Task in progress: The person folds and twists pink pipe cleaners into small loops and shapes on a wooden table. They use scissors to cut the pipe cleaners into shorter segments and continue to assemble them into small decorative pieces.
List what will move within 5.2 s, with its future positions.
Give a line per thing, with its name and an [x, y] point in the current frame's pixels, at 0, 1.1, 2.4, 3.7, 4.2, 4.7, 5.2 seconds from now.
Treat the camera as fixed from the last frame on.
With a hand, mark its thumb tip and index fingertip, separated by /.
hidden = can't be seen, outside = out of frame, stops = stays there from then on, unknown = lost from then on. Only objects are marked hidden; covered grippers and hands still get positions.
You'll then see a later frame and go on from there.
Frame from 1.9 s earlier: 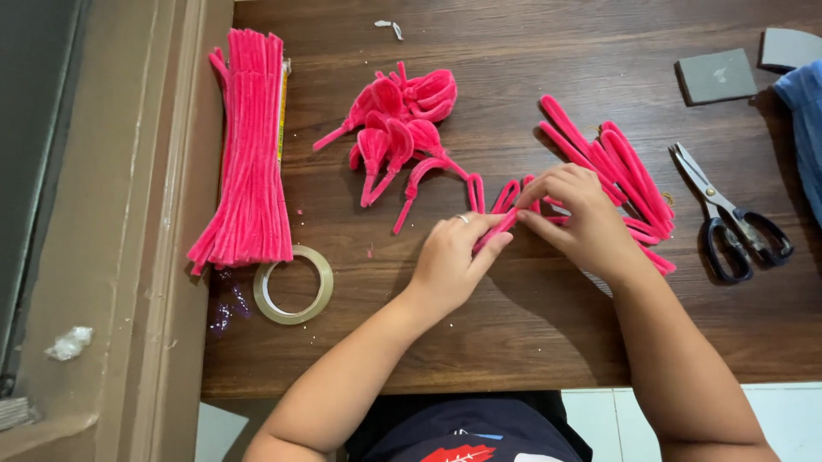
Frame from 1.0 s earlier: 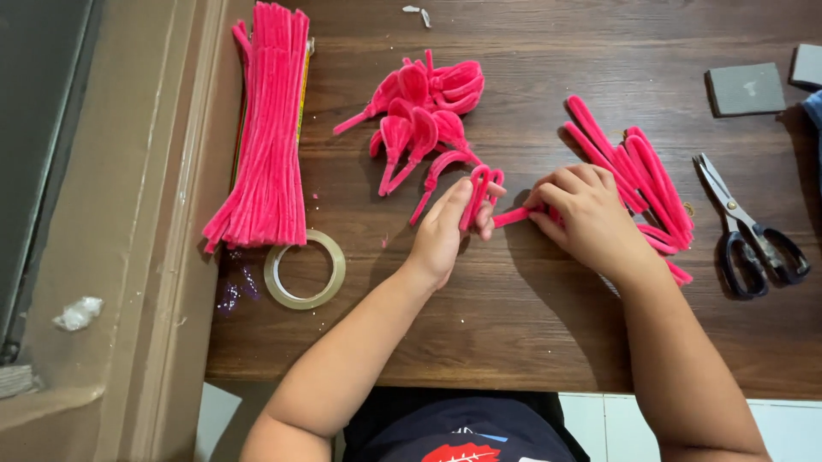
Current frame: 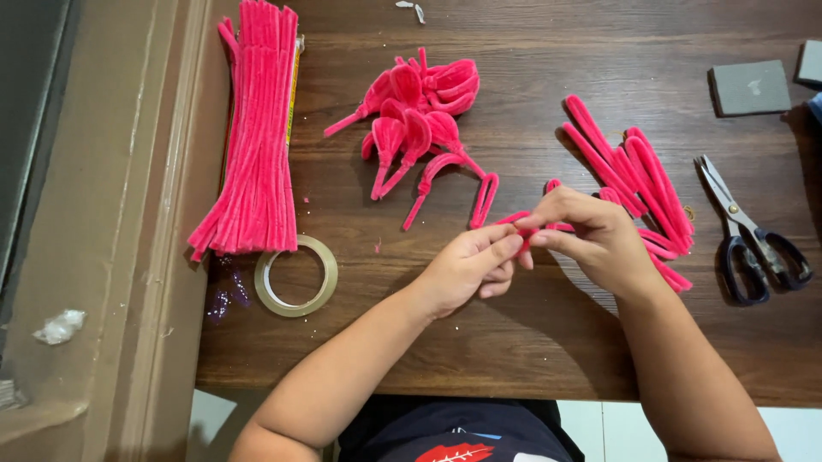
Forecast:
short folded pink pipe cleaner: [509, 225] [510, 225] [509, 234] [510, 256] [500, 238] [488, 223] [500, 242]
short folded pink pipe cleaner: [527, 234] [520, 222] [516, 250] [514, 256] [500, 243] [487, 230] [499, 249]
short folded pink pipe cleaner: [551, 193] [551, 193] [551, 193] [551, 193] [551, 193] [546, 202] [537, 233]
left hand: [519, 235]/[526, 253] [514, 228]/[511, 230] [521, 239]/[517, 236] [521, 243]/[533, 250] [505, 223]/[519, 237] [491, 205]/[500, 213] [512, 225]/[518, 237]
right hand: [528, 240]/[522, 224] [527, 224]/[531, 212] [522, 223]/[526, 204] [530, 239]/[524, 232] [576, 190]/[565, 180] [536, 209]/[542, 197] [533, 213]/[533, 199]

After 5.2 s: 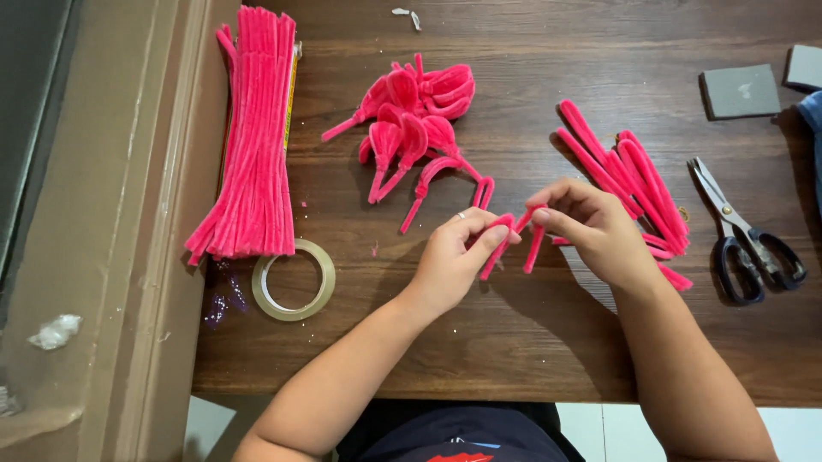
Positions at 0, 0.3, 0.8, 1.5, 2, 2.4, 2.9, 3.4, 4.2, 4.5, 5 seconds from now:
short folded pink pipe cleaner: [497, 243] [505, 249] [505, 251] [504, 251] [506, 272] [486, 241] [481, 232] [498, 247] stops
short folded pink pipe cleaner: [533, 234] [561, 207] [508, 242] [507, 248] [508, 268] [485, 239] [482, 232] [501, 245] [495, 241] [498, 247] hidden
short folded pink pipe cleaner: [483, 195] [483, 195] [483, 195] [483, 195] [483, 195] [483, 195] [506, 221] [517, 224] [526, 235] [563, 196] [499, 228]
left hand: [508, 226]/[514, 238] [517, 236]/[519, 245] [516, 239]/[511, 249] [515, 238]/[512, 230] [524, 253]/[522, 252] [504, 223]/[502, 220] [494, 213]/[488, 209] [511, 239]/[506, 230] stops
right hand: [529, 214]/[529, 200] [574, 186]/[574, 176] [522, 222]/[524, 211] [514, 225]/[516, 222] [525, 244]/[519, 241] [508, 206]/[492, 195] [514, 228]/[508, 200] [509, 220]/[505, 211] [518, 216]/[513, 201] [577, 179]/[580, 171] [519, 218]/[521, 209]

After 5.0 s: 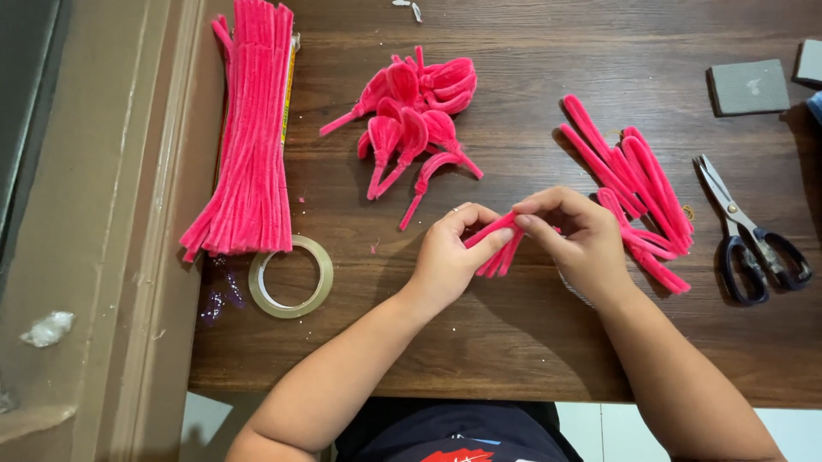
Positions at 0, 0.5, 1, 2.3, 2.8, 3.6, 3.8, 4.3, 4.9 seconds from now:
short folded pink pipe cleaner: [497, 246] [493, 241] [503, 262] [496, 247] [505, 256] [520, 269] [519, 273] stops
short folded pink pipe cleaner: [498, 228] [490, 229] [501, 252] [492, 232] hidden hidden hidden hidden hidden
left hand: [509, 235]/[504, 229] [508, 230]/[504, 224] [529, 245]/[525, 242] [510, 237]/[504, 227] [499, 217]/[509, 238] [510, 268]/[509, 264] [513, 271]/[509, 265] [511, 268]/[516, 273] [513, 276]/[512, 271]
right hand: [519, 218]/[521, 208] [511, 223]/[514, 213] [525, 236]/[514, 226] [514, 223]/[513, 219] [523, 228]/[528, 229] [529, 242]/[536, 244] [529, 247]/[535, 247] [524, 251]/[536, 253] [522, 252]/[535, 254]

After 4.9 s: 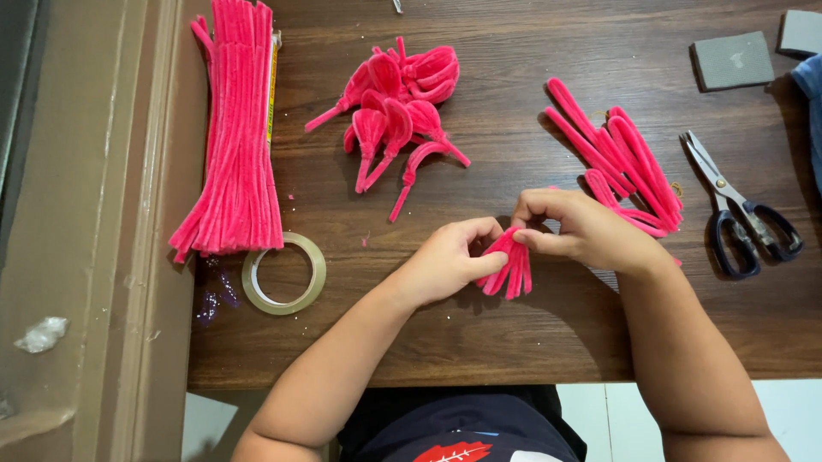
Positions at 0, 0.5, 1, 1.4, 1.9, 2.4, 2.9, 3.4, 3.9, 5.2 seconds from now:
short folded pink pipe cleaner: [509, 262] [507, 254] [506, 251] [508, 250] [499, 239] [466, 195] stops
long folded pink pipe cleaner: [586, 151] [586, 151] [586, 151] [586, 151] [586, 151] [574, 145] [592, 138] [557, 138] stops
long folded pink pipe cleaner: [610, 203] [610, 203] [610, 203] [610, 203] [610, 203] [610, 203] [610, 203] [596, 221] [632, 134] [553, 151]
long folded pink pipe cleaner: [633, 219] [633, 219] [633, 219] [633, 219] [633, 219] [633, 219] [633, 219] [633, 219] [585, 183] [590, 187]
left hand: [506, 260]/[505, 256] [515, 257]/[519, 250] [513, 261]/[529, 253] [514, 259]/[540, 252] [506, 247]/[531, 235] [471, 197]/[492, 180] [474, 198]/[497, 183] [475, 197]/[496, 182] [478, 200]/[500, 185] [478, 199]/[497, 173]
right hand: [513, 236]/[527, 237] [514, 232]/[526, 231] [515, 231]/[527, 229] [518, 228]/[527, 230] [507, 213]/[514, 219] [580, 160]/[588, 152] [590, 148]/[600, 146] [580, 211]/[588, 211] [660, 130]/[668, 122] [624, 161]/[628, 171]

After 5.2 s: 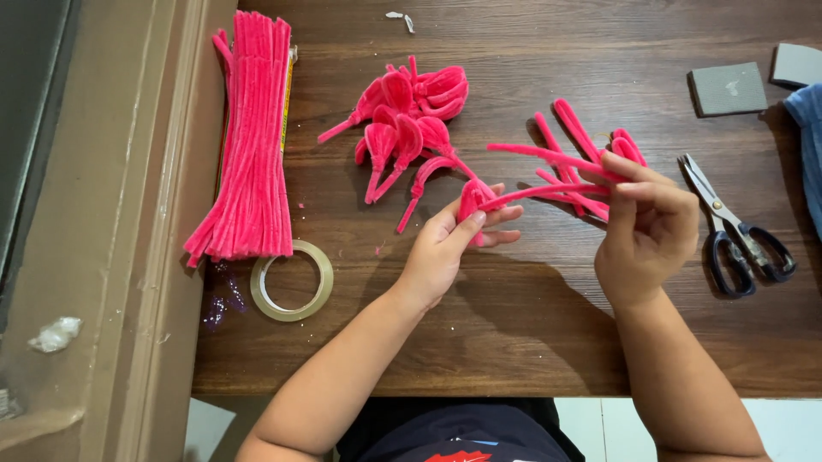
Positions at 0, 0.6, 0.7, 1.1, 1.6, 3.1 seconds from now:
short folded pink pipe cleaner: [475, 205] [433, 183] [433, 183] [451, 193] [460, 200] [496, 224]
long folded pink pipe cleaner: [565, 173] [505, 202] [498, 200] [526, 197] [515, 212] [485, 197]
left hand: [484, 213]/[502, 189] [441, 185]/[452, 164] [442, 186]/[454, 164] [462, 200]/[474, 168] [471, 206]/[480, 170] [497, 234]/[512, 212]
right hand: [625, 182]/[629, 191] [521, 217]/[529, 189] [511, 223]/[514, 192] [521, 218]/[517, 216] [511, 228]/[509, 227] [501, 244]/[510, 230]

